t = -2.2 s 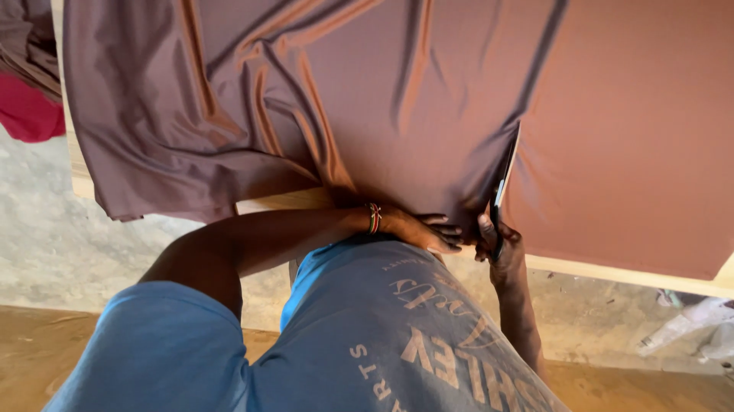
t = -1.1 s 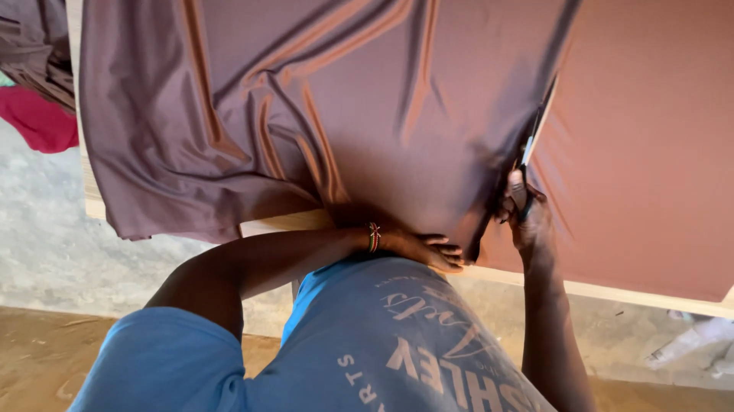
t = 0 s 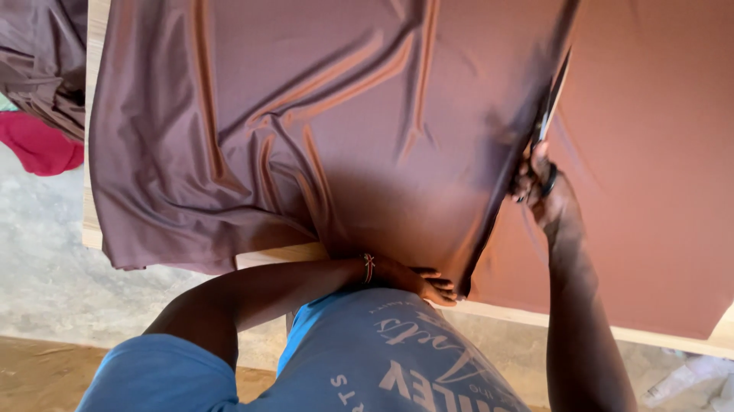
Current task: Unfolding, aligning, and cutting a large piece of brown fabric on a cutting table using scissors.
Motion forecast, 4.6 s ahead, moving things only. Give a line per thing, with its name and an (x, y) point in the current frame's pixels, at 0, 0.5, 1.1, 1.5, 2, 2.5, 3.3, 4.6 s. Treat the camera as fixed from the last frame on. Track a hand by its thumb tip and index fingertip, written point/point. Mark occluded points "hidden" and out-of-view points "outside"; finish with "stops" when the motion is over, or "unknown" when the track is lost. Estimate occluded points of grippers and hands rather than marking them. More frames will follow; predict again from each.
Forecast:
black-handled scissors: (542, 129) (558, 85) (568, 52) (585, 16) outside outside hidden (475, 194)
large brown fabric: (327, 137) (331, 130) (334, 124) (337, 116) (335, 115) (333, 110) (366, 62) (153, 111)
left hand: (423, 298)/(454, 287) (429, 305)/(456, 299) (427, 298)/(454, 293) (432, 291)/(456, 293) (446, 282)/(460, 295) (457, 281)/(462, 293) unknown
right hand: (540, 140)/(522, 168) (547, 97)/(545, 133) (561, 60)/(558, 95) (584, 18)/(574, 58) outside/(593, 15) outside (421, 88)/(396, 78) (451, 241)/(452, 243)

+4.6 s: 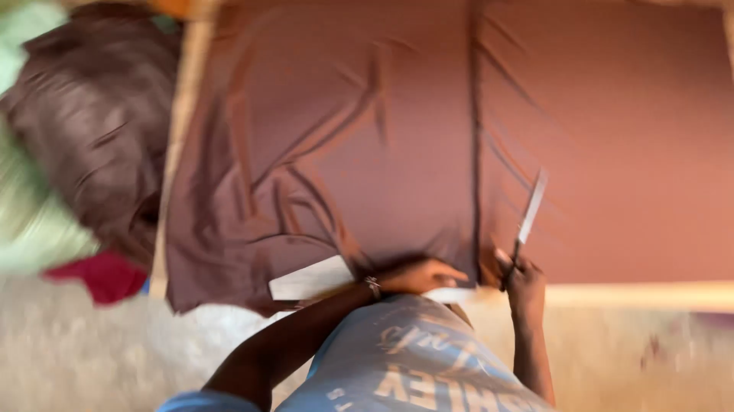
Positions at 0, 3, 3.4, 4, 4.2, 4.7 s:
black-handled scissors: (523, 232) (541, 278) stops
large brown fabric: (333, 149) (487, 181) stops
left hand: (457, 288)/(471, 283) (576, 378)/(568, 350) outside outside outside outside

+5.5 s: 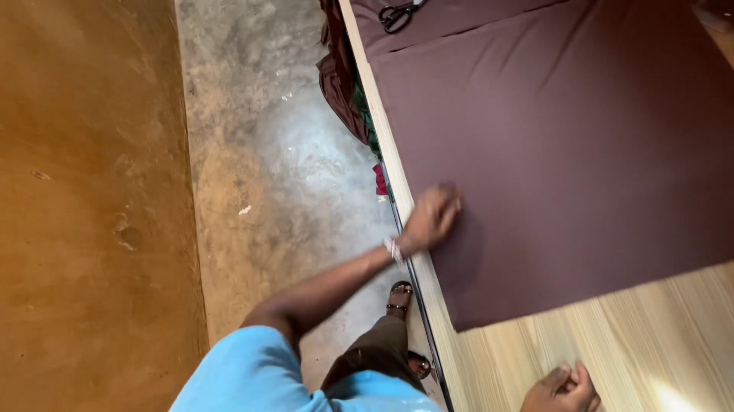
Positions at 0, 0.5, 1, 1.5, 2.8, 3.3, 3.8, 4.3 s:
left hand: (456, 202)/(457, 208) (424, 49)/(421, 37) (548, 275)/(551, 246) (543, 322)/(538, 280) (553, 323)/(547, 287) (548, 333)/(518, 309) (553, 337)/(525, 313) (543, 334)/(518, 311)

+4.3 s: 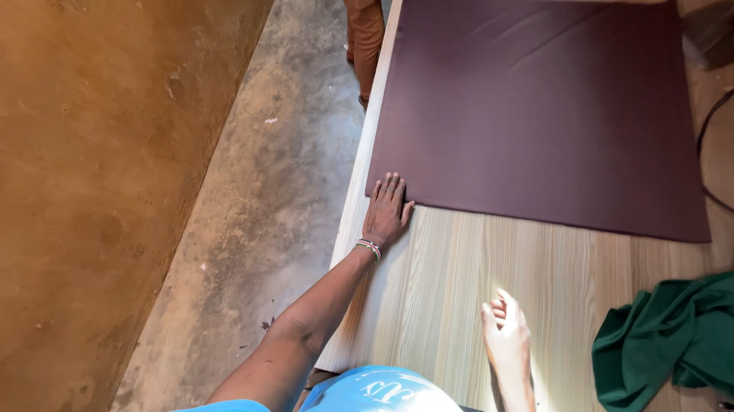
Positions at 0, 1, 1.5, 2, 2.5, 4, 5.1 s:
large brown fabric: (388, 46) (388, 46) (388, 46) (188, 293) (265, 217) (328, 313) (305, 278)
left hand: (412, 200)/(402, 178) (366, 286)/(353, 266) (318, 258)/(314, 243) (168, 197)/(178, 167) (173, 327)/(180, 317) (221, 357)/(230, 353) (320, 350)/(328, 354)
right hand: (485, 306)/(499, 290) (386, 327)/(383, 331) (392, 304)/(390, 302) (232, 197)/(221, 190) (338, 250)/(337, 239) outside (352, 382)/(351, 371)

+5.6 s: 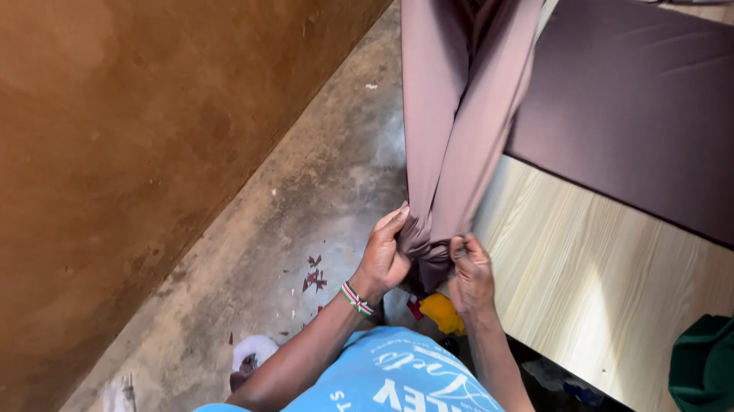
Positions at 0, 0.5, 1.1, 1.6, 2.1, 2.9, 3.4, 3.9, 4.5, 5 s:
large brown fabric: (459, 120) (461, 131) (461, 145) (441, 135) (429, 108) (428, 122) (418, 130) (416, 129) (385, 116) (227, 62)
left hand: (411, 209)/(419, 210) (464, 197)/(460, 204) (453, 202)/(446, 215) (419, 185)/(409, 177) (415, 188)/(415, 188) (404, 191)/(407, 191) (397, 201)/(403, 199) (385, 210)/(393, 207) (314, 126)/(317, 143) unknown
right hand: (463, 242)/(461, 243) (479, 216)/(466, 220) (507, 213)/(477, 200) (459, 213)/(458, 216) (408, 198)/(415, 201) (409, 210)/(409, 205) (400, 215)/(401, 210) (389, 220)/(391, 223) (400, 191)/(401, 185) (367, 210)/(357, 207)

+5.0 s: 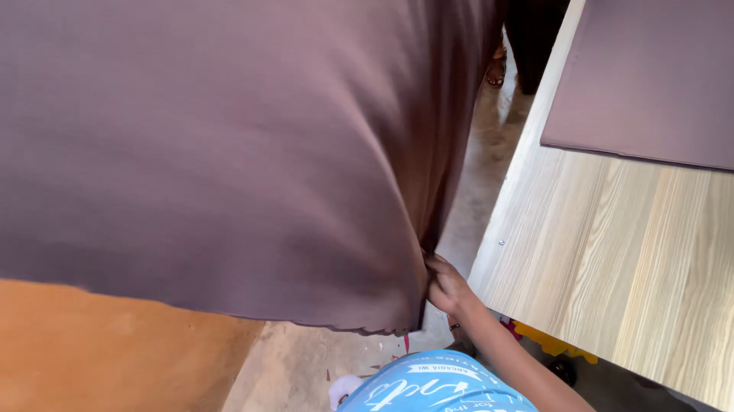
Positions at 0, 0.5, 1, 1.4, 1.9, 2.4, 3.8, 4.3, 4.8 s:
large brown fabric: (264, 149) (483, 117) (732, 45) outside outside outside outside outside outside
right hand: (418, 252)/(408, 250) (683, 262)/(695, 295) outside outside outside outside unknown

